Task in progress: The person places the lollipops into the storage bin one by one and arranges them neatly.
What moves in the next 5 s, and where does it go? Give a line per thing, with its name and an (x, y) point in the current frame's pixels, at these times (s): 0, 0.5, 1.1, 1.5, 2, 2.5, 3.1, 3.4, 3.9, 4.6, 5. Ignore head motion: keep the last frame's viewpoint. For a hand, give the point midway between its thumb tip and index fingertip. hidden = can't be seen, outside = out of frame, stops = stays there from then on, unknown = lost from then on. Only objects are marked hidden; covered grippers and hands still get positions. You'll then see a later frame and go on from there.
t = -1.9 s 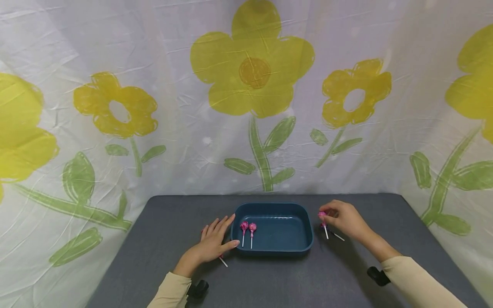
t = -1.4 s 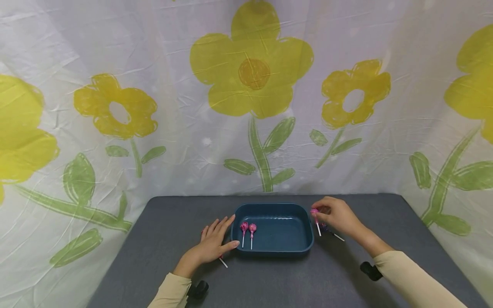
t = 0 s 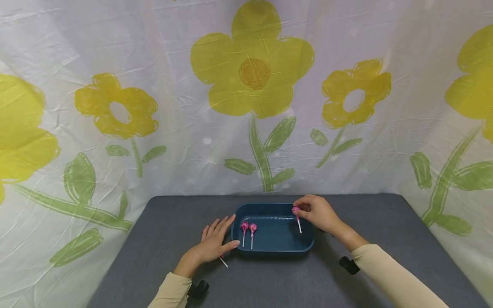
pink lollipop: (297, 215) (292, 215) (285, 215) (279, 216) (273, 217) (268, 219) (264, 223) (263, 225) (262, 227) (261, 229) (261, 231)
right hand: (288, 210) (284, 210) (277, 210) (272, 211) (264, 212) (260, 214) (258, 217) (256, 220) (255, 222) stops

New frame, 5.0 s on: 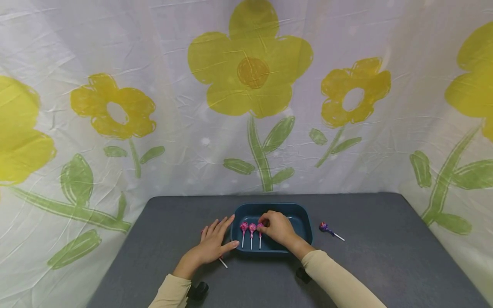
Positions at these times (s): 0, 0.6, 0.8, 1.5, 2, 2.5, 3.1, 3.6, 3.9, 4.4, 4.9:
right hand: (255, 225) (254, 227) (254, 227) (253, 227) (253, 227) (253, 227) (252, 227) (253, 226) (253, 225) (256, 222) (264, 219)

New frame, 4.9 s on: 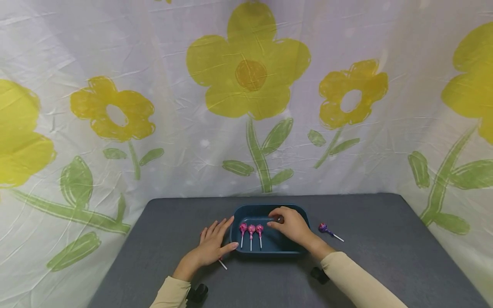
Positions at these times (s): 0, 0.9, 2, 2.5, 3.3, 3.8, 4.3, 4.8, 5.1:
right hand: (263, 220) (283, 213) (307, 214) (315, 220) (315, 226) stops

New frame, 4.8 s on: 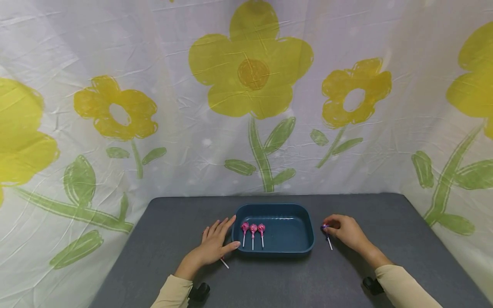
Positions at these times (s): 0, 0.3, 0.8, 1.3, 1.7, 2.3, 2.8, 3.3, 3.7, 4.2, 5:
purple lollipop: (327, 232) (327, 232) (326, 232) (325, 228) (324, 225) (321, 217) (316, 214) (312, 212) (304, 211) (292, 212) (280, 217)
right hand: (319, 226) (319, 226) (318, 226) (318, 223) (317, 218) (314, 211) (309, 209) (304, 208) (296, 207) (285, 208) (273, 213)

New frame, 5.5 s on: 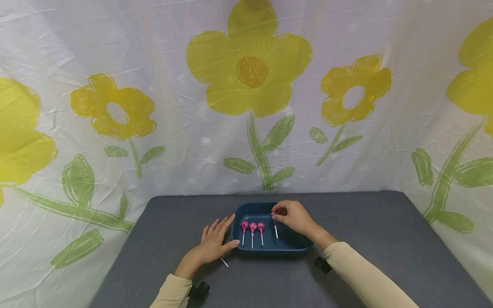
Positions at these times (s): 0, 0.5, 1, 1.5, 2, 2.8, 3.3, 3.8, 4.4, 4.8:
purple lollipop: (274, 220) (272, 223) (269, 226) (269, 229) stops
right hand: (267, 215) (265, 218) (264, 221) (263, 223) (263, 225) (262, 226) (262, 226) (262, 224) (263, 220) (269, 216)

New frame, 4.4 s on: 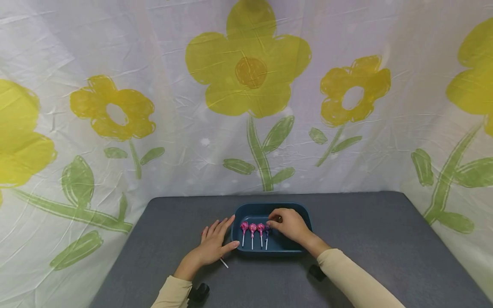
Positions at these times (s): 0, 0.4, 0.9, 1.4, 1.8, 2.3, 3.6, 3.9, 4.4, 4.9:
right hand: (263, 220) (269, 217) (282, 213) (293, 215) (300, 219) (302, 222) stops

